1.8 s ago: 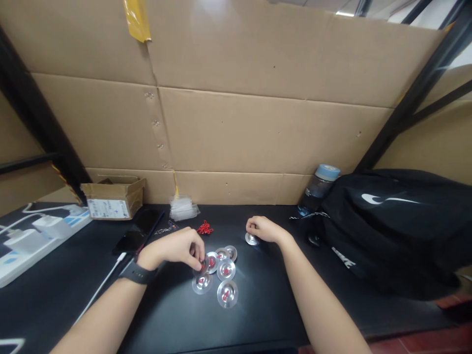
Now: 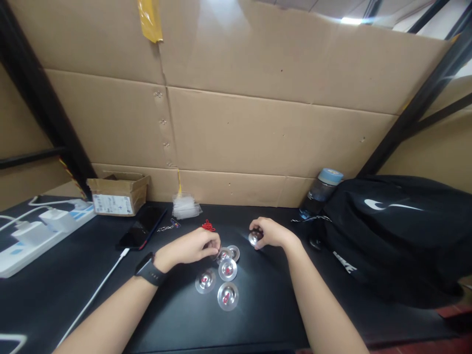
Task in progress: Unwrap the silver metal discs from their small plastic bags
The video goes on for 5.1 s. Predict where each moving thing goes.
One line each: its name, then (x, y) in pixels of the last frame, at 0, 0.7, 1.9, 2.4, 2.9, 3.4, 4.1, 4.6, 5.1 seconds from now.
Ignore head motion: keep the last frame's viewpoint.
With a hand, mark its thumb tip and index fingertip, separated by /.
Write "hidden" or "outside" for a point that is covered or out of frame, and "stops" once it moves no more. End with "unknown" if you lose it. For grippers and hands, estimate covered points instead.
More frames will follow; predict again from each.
silver metal disc: (213, 255) (244, 226) hidden hidden (255, 241) hidden hidden hidden hidden
silver metal disc: (223, 256) (223, 256) (226, 242) (228, 230) (244, 222) (254, 238) (255, 239) hidden hidden
silver metal disc: (233, 253) (233, 253) (233, 253) (233, 253) (233, 253) (233, 253) (230, 248) (241, 226) (255, 238)
small red plastic piece: (223, 256) (223, 256) (226, 238) (228, 228) (214, 219) (206, 227) hidden hidden hidden
small red plastic piece: hidden hidden hidden (232, 256) (232, 256) (232, 256) (223, 233) (217, 219) (210, 228)
left hand: (219, 251)/(217, 254) (206, 223)/(207, 224) (227, 238)/(228, 241) (226, 230)/(222, 219) (211, 219)/(206, 216) (204, 227)/(206, 228) (232, 246)/(230, 250) (213, 221)/(213, 224) (212, 227)/(211, 229)
right hand: (256, 249)/(250, 231) (245, 237)/(239, 224) (226, 256)/(221, 239) (222, 244)/(221, 223) (239, 234)/(238, 222) (259, 250)/(256, 237) (242, 246)/(238, 228) (240, 237)/(234, 221) (257, 251)/(251, 234)

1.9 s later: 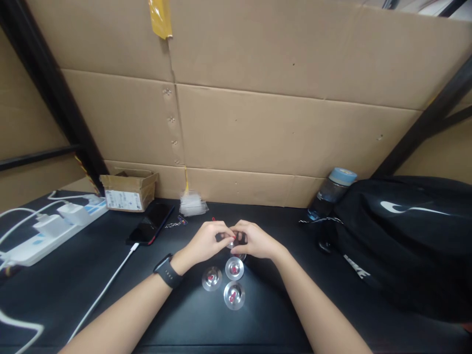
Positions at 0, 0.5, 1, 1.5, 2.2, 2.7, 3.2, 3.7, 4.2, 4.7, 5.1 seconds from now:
silver metal disc: (233, 241) (236, 229) (252, 222) (261, 238) (262, 239) hidden hidden hidden hidden hidden hidden
silver metal disc: (240, 255) (240, 255) (240, 255) (240, 255) (237, 247) (248, 225) (262, 238) (261, 236) hidden hidden hidden
silver metal disc: (235, 268) (235, 268) (235, 268) (235, 268) (235, 268) (235, 268) (235, 268) (239, 266) (234, 231) (262, 237) (264, 238)
small red plastic piece: (233, 237) (235, 227) (221, 218) (213, 225) hidden hidden hidden hidden hidden hidden hidden
small red plastic piece: hidden (239, 255) (239, 255) (239, 255) (230, 232) (224, 217) (217, 226) hidden hidden hidden hidden
left hand: (234, 237)/(235, 239) (233, 229)/(229, 218) (218, 217)/(213, 214) (211, 225)/(213, 226) (238, 245)/(236, 248) (220, 219)/(220, 222) (218, 225)/(218, 227) (240, 263)/(238, 266) (224, 230)/(224, 230) (210, 222)/(212, 222) (209, 218)/(215, 219)
right hand: (232, 255)/(227, 237) (229, 243)/(228, 221) (246, 233)/(245, 221) (266, 250)/(262, 237) (249, 245)/(245, 227) (246, 236)/(241, 220) (264, 251)/(257, 233) (255, 250)/(246, 231) (230, 245)/(228, 224) (263, 250)/(259, 235) (247, 290)/(233, 266)

